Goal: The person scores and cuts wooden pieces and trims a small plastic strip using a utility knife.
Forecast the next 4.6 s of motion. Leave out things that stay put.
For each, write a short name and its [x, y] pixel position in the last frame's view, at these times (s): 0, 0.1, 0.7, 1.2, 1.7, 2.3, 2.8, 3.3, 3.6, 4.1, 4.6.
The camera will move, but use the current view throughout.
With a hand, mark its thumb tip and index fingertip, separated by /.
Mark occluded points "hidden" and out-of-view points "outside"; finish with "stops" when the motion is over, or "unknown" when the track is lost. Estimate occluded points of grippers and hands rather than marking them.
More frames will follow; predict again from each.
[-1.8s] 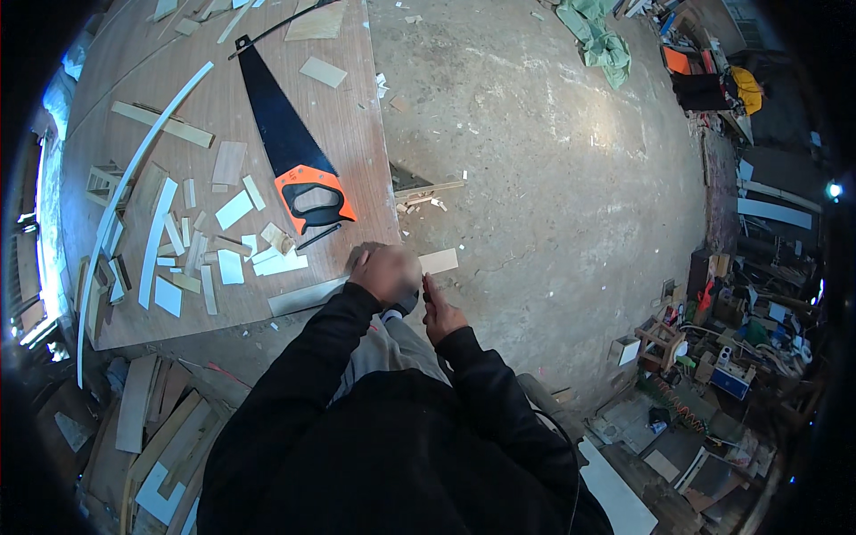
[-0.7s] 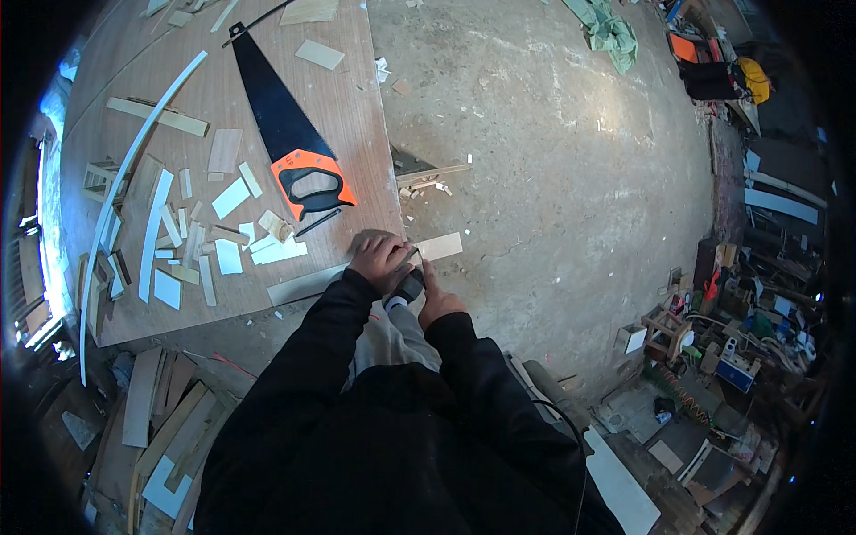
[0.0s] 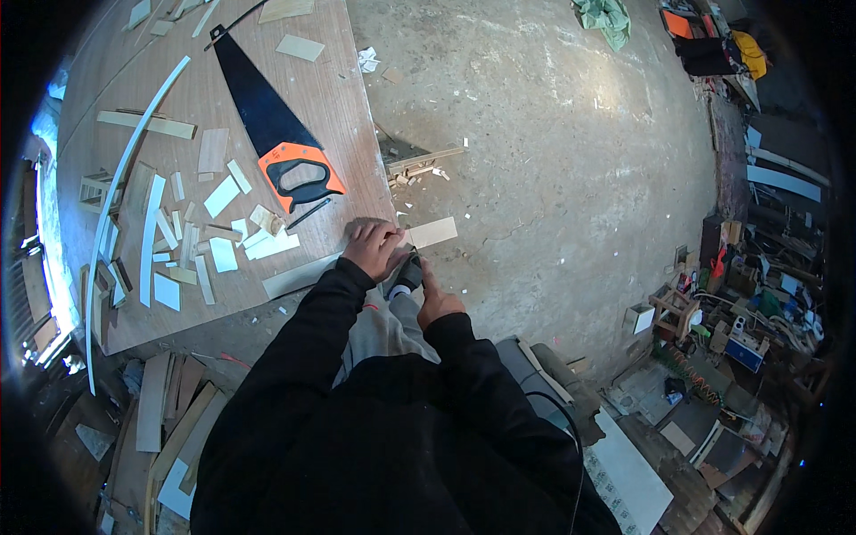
red utility knife: [424, 267] [424, 269] [426, 273] [431, 296] [437, 253] [424, 256] stops
right hand: [425, 303]/[426, 258] [426, 304]/[427, 259] [425, 305]/[426, 260] [431, 316]/[433, 274] [441, 281]/[440, 243] [431, 279]/[427, 244] [427, 283]/[425, 246] [425, 282]/[424, 245] [427, 280]/[425, 244] [420, 280]/[419, 240] [420, 284]/[420, 241]

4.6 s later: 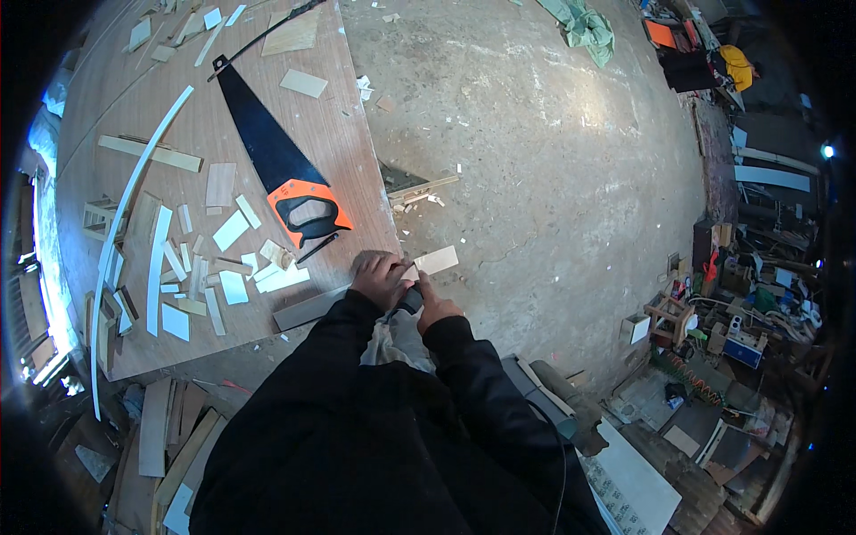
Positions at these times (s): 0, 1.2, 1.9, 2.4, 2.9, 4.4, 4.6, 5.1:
long thin wooden strip: [368, 288] [393, 289] [475, 435] [393, 456] [418, 441] [598, 402] [590, 405] [403, 284]
red utility knife: [424, 284] [530, 327] [624, 386] [573, 384] [563, 365] [652, 385] [626, 393] [590, 318]
left hand: [409, 284]/[408, 264] [425, 287]/[420, 258] [514, 425]/[551, 431] [452, 458]/[434, 447] [448, 443]/[437, 420] [583, 432]/[561, 416] [577, 436]/[556, 416] [435, 284]/[421, 246]
right hand: [425, 311]/[423, 270] [522, 340]/[540, 319] [579, 400]/[608, 381] [521, 401]/[547, 386] [512, 385]/[534, 369] [630, 396]/[671, 380] [609, 404]/[651, 386] [599, 337]/[573, 313]

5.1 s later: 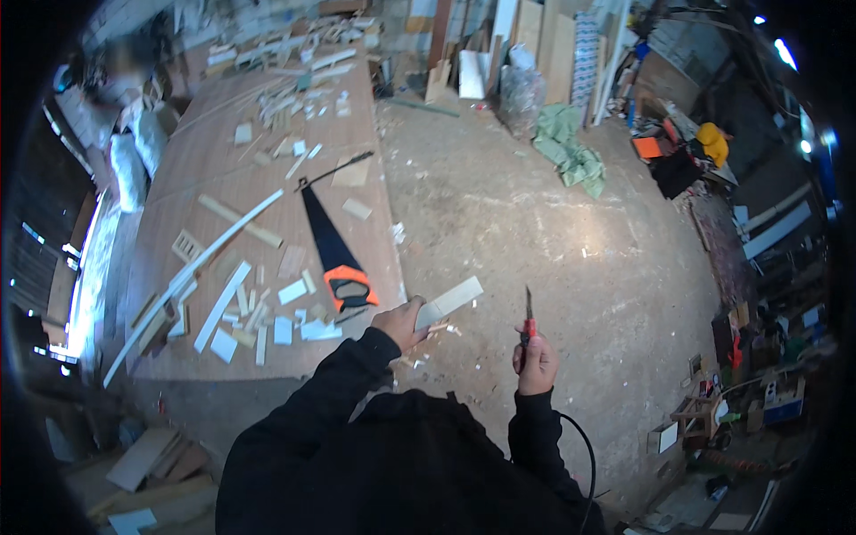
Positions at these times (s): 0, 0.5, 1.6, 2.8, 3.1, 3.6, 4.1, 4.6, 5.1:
long thin wooden strip: [405, 329] [383, 357] [390, 369] [388, 372] [388, 373] [388, 374] [385, 363] [374, 332] [366, 332]
red utility knife: [528, 328] [509, 384] [432, 351] [429, 350] [428, 349] [445, 353] [480, 334] [529, 333] [605, 338]
left hand: [427, 330]/[419, 304] [412, 353]/[413, 330] [417, 354]/[418, 339] [416, 357]/[418, 339] [416, 358]/[419, 340] [415, 357]/[416, 345] [407, 358]/[412, 338] [393, 339]/[394, 322] [422, 339]/[420, 327]
right hand: [536, 337]/[518, 329] [514, 390]/[501, 392] [439, 369]/[437, 346] [431, 366]/[431, 343] [430, 367]/[431, 342] [442, 369]/[452, 352] [479, 346]/[476, 338] [517, 353]/[528, 335] [590, 360]/[606, 347]

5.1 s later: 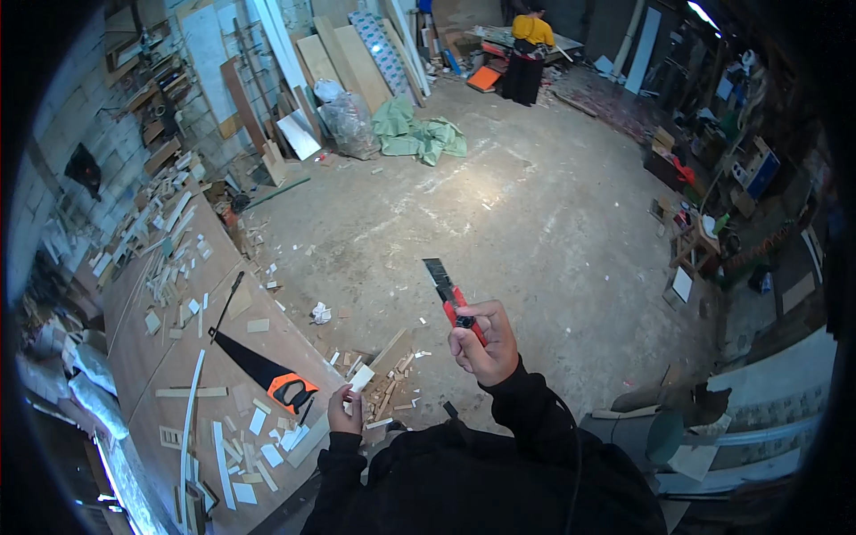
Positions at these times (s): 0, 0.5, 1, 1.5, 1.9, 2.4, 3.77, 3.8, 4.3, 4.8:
red utility knife: [455, 305] [442, 346] [429, 396] [426, 404] [417, 407] [432, 401] [411, 437] [413, 436] [403, 424] [431, 403]
left hand: [357, 397]/[350, 389] [385, 401]/[381, 384] [431, 415]/[435, 384] [439, 424]/[430, 392] [427, 424]/[415, 394] [438, 415]/[430, 388] [393, 440]/[397, 425] [398, 439]/[402, 424] [408, 438]/[409, 418] [440, 418]/[429, 393]
right hand: [457, 333]/[461, 313] [451, 375]/[453, 350] [443, 410]/[440, 392] [440, 421]/[439, 398] [430, 418]/[429, 393] [450, 415]/[444, 391] [411, 422]/[393, 416] [415, 420]/[396, 414] [421, 431]/[400, 390] [443, 416]/[430, 391]

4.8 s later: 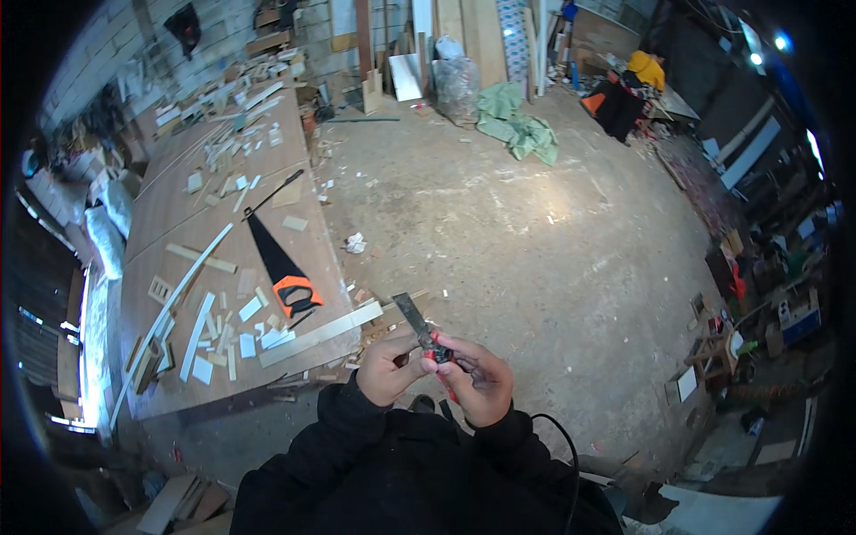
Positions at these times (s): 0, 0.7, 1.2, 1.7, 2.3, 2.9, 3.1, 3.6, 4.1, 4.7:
red utility knife: [436, 349] [404, 314] [342, 277] [331, 282] [353, 265] [371, 268] [381, 267] [432, 291] [494, 325] [523, 336]
left hand: [438, 367]/[438, 341] [398, 329]/[408, 300] [334, 292]/[350, 266] [322, 279]/[340, 263] [336, 274]/[365, 293] [353, 276]/[381, 298] [363, 275]/[392, 300] [412, 293]/[442, 314] [482, 338]/[501, 325] [515, 345]/[520, 324]
right hand: [440, 369]/[441, 337] [408, 335]/[413, 312] [342, 293]/[355, 276] [329, 297]/[341, 274] [351, 274]/[361, 253] [365, 282]/[379, 261] [377, 284]/[390, 263] [434, 308]/[452, 290] [499, 333]/[509, 326] [523, 343]/[511, 340]

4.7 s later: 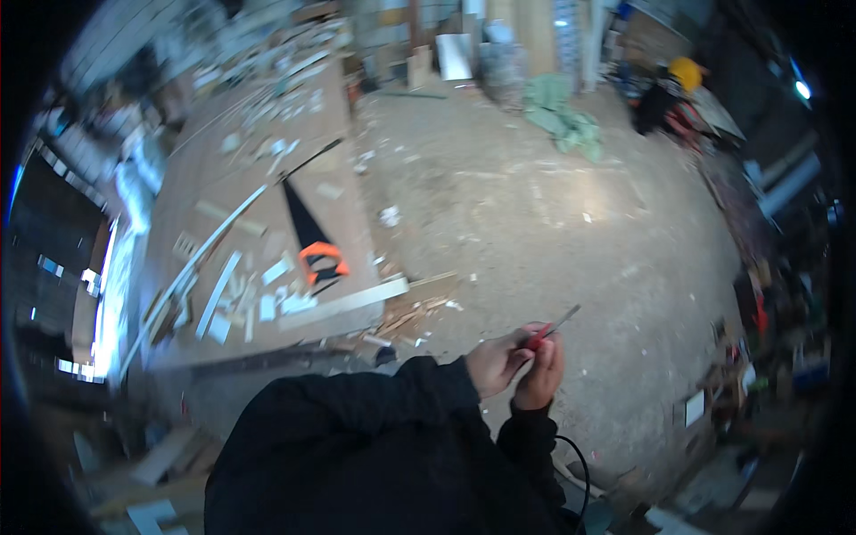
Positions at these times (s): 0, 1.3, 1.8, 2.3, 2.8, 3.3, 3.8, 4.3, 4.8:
red utility knife: [539, 338] [401, 312] [390, 309] [389, 307] [388, 306] [389, 307] [389, 310] [399, 340] [397, 308]
left hand: [529, 348]/[538, 326] [381, 310]/[378, 295] stops
right hand: [538, 346]/[527, 340] [406, 333]/[407, 304] [394, 328]/[394, 300] [394, 328]/[395, 300] [393, 327]/[394, 299] [388, 333]/[393, 303] [388, 335]/[392, 302] [399, 359]/[404, 326] [400, 325]/[401, 303]

